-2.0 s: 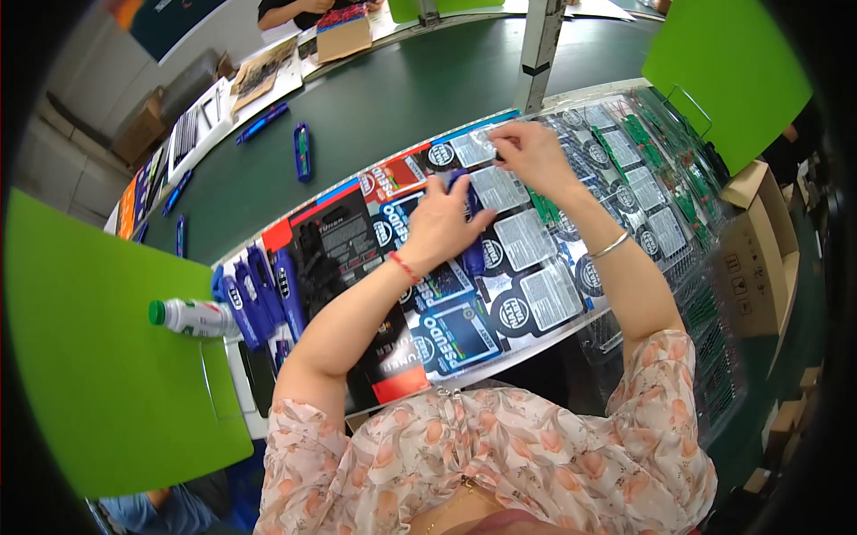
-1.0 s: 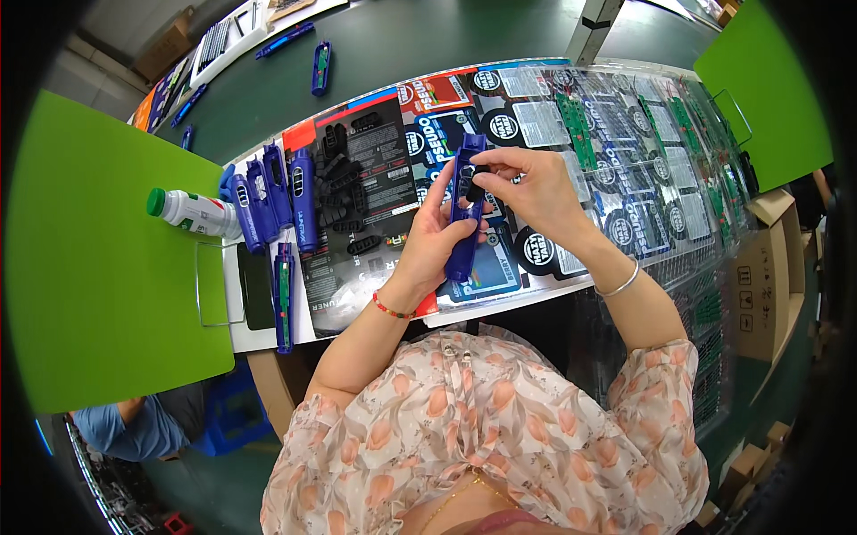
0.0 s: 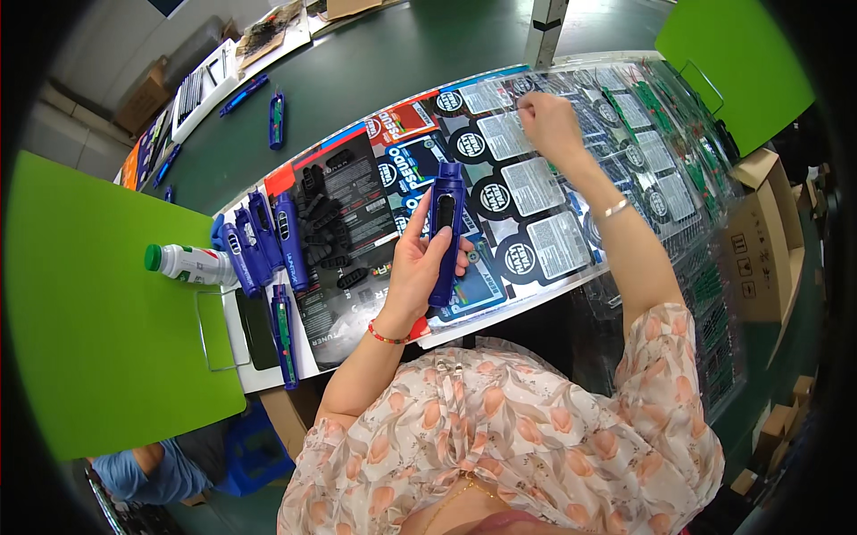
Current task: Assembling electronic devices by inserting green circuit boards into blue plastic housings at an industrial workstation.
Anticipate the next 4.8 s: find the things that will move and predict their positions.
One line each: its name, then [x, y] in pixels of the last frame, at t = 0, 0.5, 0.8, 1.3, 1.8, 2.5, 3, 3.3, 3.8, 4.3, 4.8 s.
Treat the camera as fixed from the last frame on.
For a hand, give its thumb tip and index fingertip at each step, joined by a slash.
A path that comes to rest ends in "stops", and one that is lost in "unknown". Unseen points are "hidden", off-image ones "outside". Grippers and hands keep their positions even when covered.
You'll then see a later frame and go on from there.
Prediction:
blue plastic housing: [445, 234] [411, 232] [404, 232] [398, 235] [405, 241] [318, 226] [311, 164] [314, 105] [293, 120] [221, 197] [221, 197]
black button piece: [445, 213] [423, 209] [425, 203] [425, 203] [430, 207] hidden hidden hidden hidden hidden hidden
green circuit board: hidden [499, 108] [431, 219] [410, 245] [409, 246] [314, 216] [310, 162] [309, 97] [291, 118] [221, 196] [221, 196]
blue plastic housing: [284, 336] [284, 336] [284, 336] [284, 336] [284, 336] [284, 336] hidden hidden hidden [277, 326] [316, 296]
green circuit board: [283, 332] [283, 332] [283, 332] [283, 332] [283, 332] [283, 332] hidden hidden hidden [277, 330] [316, 299]
black button piece: [354, 278] [354, 278] [354, 278] [354, 278] [354, 278] [355, 278] [356, 277] [362, 268] [372, 253] [382, 238] hidden
left hand: [448, 230]/[431, 191] [407, 217]/[409, 189] [408, 213]/[411, 185] [407, 213]/[409, 181] [416, 217]/[421, 184] [357, 205]/[329, 169] [334, 160]/[315, 134] [330, 101]/[319, 85] [307, 123]/[298, 109] [296, 336]/[265, 322] [337, 312]/[304, 288]
right hand: [515, 115]/[519, 107] [513, 85]/[507, 58] [473, 176]/[466, 149] [452, 204]/[443, 181] [446, 204]/[439, 187] [388, 203]/[386, 170] [374, 272]/[369, 270] [415, 261]/[392, 254] [416, 259]/[396, 247] [393, 245]/[382, 230] [338, 257]/[331, 243]

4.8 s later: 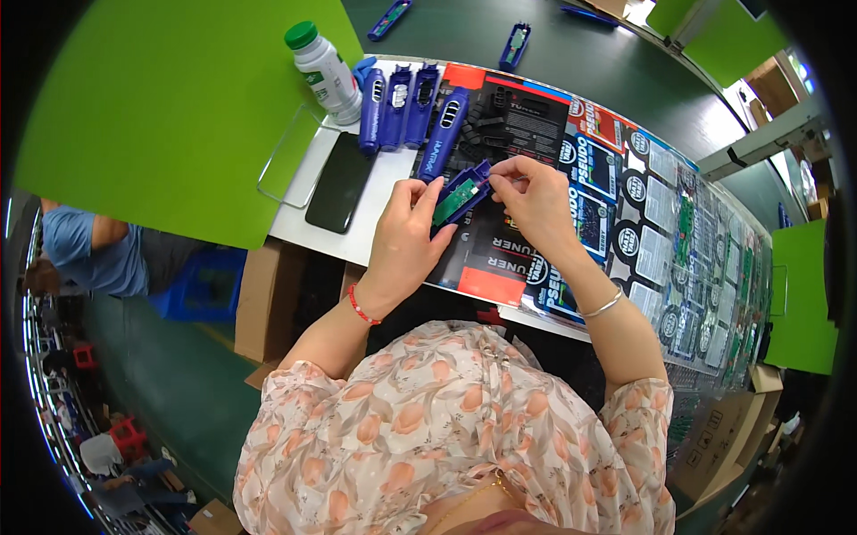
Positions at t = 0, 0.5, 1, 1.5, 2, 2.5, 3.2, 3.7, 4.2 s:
blue plastic housing: [455, 199] [470, 187] [448, 191] [480, 191] [484, 203] [510, 205] [510, 207] [512, 205] [507, 80]
green circuit board: [454, 202] [470, 199] [467, 207] [485, 203] [517, 204] [518, 214] [509, 213] [515, 192] [510, 69]
left hand: [446, 226]/[438, 182] [448, 219]/[460, 175] [443, 221]/[440, 170] [485, 235]/[475, 172] [473, 185]/[488, 164] [495, 188]/[511, 165] [498, 190]/[515, 167] [514, 207]/[513, 166] [514, 77]/[506, 45]
right hand: [493, 181]/[494, 165] [523, 195]/[523, 186] [526, 202]/[529, 194] [510, 182]/[520, 173] [542, 169]/[553, 155] [543, 183]/[553, 164] [530, 182]/[539, 170] [524, 189]/[565, 133] [573, 188]/[584, 162]

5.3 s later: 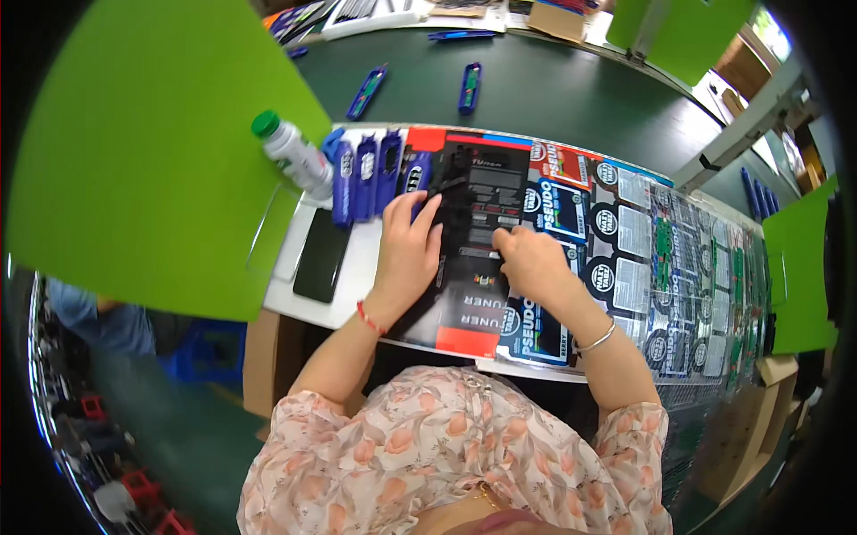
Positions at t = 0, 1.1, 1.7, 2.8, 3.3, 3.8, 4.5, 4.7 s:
handful of black button pieces: hidden hidden hidden [356, 380] [353, 373] [317, 379] [249, 385] [253, 390]
left hand: [435, 226]/[437, 197] [367, 405]/[366, 397] [337, 417]/[335, 410] [330, 392]/[337, 400] [325, 378]/[333, 383] [300, 379]/[299, 383] [240, 399]/[234, 399] [241, 402]/[236, 402]
right hand: [509, 261]/[506, 246] [417, 211]/[392, 206] [348, 363]/[329, 354] [334, 369]/[342, 359] [329, 367]/[347, 362] [300, 371]/[305, 378] [241, 387]/[242, 391] [242, 391]/[243, 394]

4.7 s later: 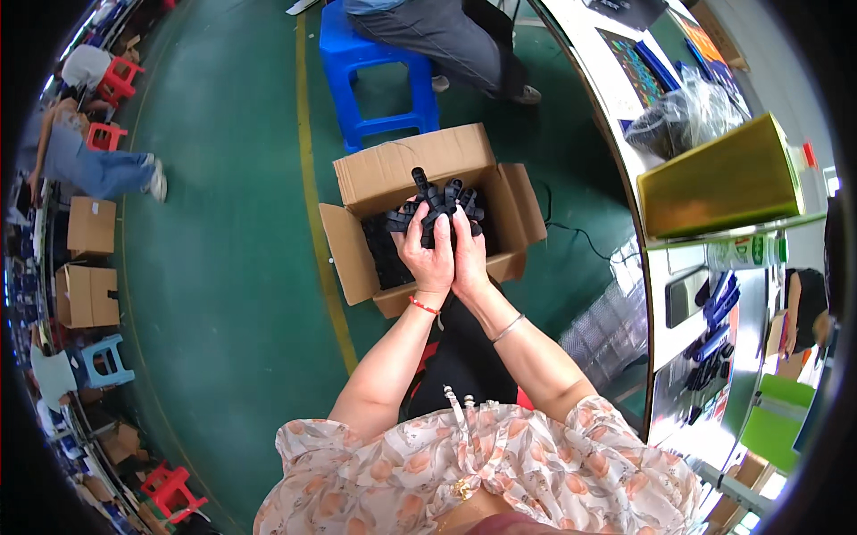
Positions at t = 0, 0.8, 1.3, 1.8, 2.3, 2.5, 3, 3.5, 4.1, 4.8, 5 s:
handful of black button pieces: [437, 209] [678, 282] [721, 432] [690, 433] [683, 438] stops
handful of black button pieces: hidden hidden hidden hidden hidden hidden hidden [462, 230] [445, 227] [430, 231] [431, 230]
left hand: [441, 218]/[424, 202] [690, 338]/[702, 300] [723, 446]/[731, 429] [709, 436]/[712, 421] [712, 416]/[721, 409] [590, 300]/[596, 291] [417, 248]/[411, 244] [445, 213]/[429, 216] [442, 218]/[436, 220] [432, 230]/[422, 222] [435, 239]/[420, 215]
right hand: [456, 210]/[442, 206] [707, 334]/[697, 294] [723, 448]/[724, 434] [700, 444]/[700, 446] [728, 442]/[735, 439] [598, 329]/[601, 319] [463, 225]/[481, 211] [471, 199]/[483, 204] [452, 212]/[451, 220] [441, 227]/[434, 221] [443, 234]/[436, 212]

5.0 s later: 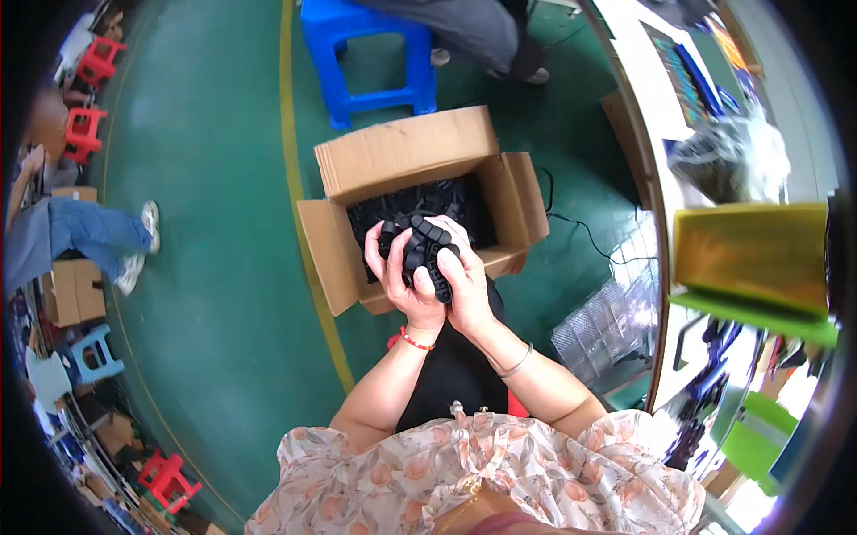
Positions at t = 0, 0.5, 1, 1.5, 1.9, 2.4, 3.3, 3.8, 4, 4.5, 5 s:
handful of black button pieces: [419, 250] [740, 490] [711, 471] [699, 457] [696, 464] [700, 473] stops
blue plastic housing: [706, 457] [706, 457] [706, 457] [706, 457] [706, 457] [706, 457] [719, 435] [710, 484] [677, 493] [655, 505] [653, 503]
black button piece: hidden hidden hidden hidden hidden [688, 456] [673, 491] [672, 490] [682, 500] [658, 500] [656, 496]
left hand: [424, 267]/[406, 229] [711, 459]/[738, 408] [714, 434]/[715, 415] [705, 415]/[716, 399] [685, 438]/[701, 429] [705, 426]/[718, 413] [709, 429]/[712, 427] [701, 477]/[708, 467] [677, 476]/[674, 476] [658, 492]/[659, 482] [654, 492]/[660, 480]
right hand: [434, 258]/[425, 227] [717, 460]/[742, 421] [716, 448]/[716, 436] [700, 431]/[702, 432] [689, 434]/[702, 433] [681, 461]/[690, 454] [674, 491]/[679, 486] [673, 490]/[676, 489] [676, 503]/[681, 500] [659, 501]/[665, 500] [654, 497]/[660, 497]

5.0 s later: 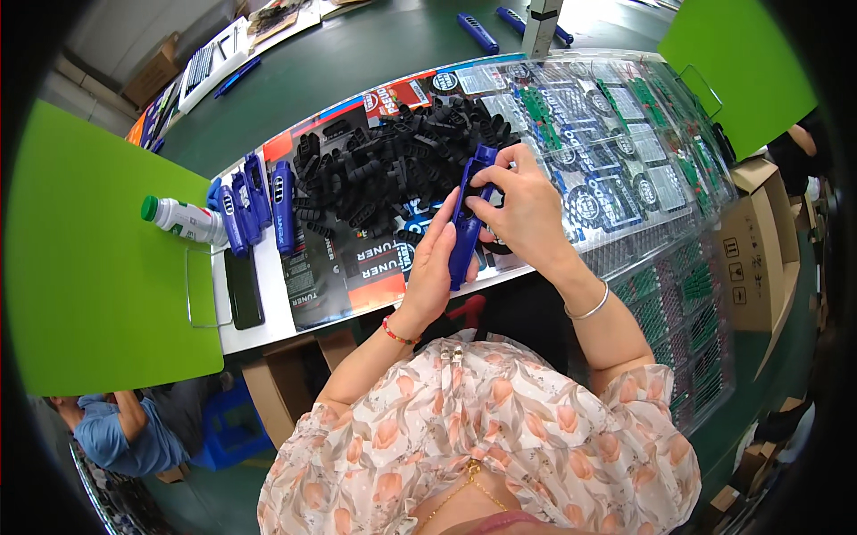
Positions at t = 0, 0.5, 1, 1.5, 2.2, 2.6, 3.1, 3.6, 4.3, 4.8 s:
blue plastic housing: [470, 217] [444, 173] [436, 194] [443, 200] [446, 205] [441, 209] [437, 209] [435, 210] [428, 207] [427, 214]
black button piece: [475, 195] [447, 158] [447, 172] [457, 178] [455, 182] [450, 184] hidden hidden hidden hidden
green circuit board: hidden hidden [518, 146] [460, 210] [457, 208] [452, 214] [448, 213] [445, 214] [438, 210] [434, 216]
left hand: [450, 223]/[455, 190] [428, 180]/[435, 156] [425, 202]/[434, 172] [432, 205]/[445, 173] [434, 206]/[442, 176] [428, 213]/[437, 181] [424, 214]/[434, 181] [422, 212]/[433, 179] [416, 211]/[428, 178] [413, 215]/[429, 183]
right hand: [476, 200]/[480, 182] [532, 96]/[534, 92] [531, 120]/[537, 81] [479, 187]/[479, 154] [474, 181]/[473, 156] [467, 185]/[465, 163] [463, 184]/[460, 160] [460, 181]/[456, 158] [453, 184]/[449, 157] [454, 187]/[448, 164]

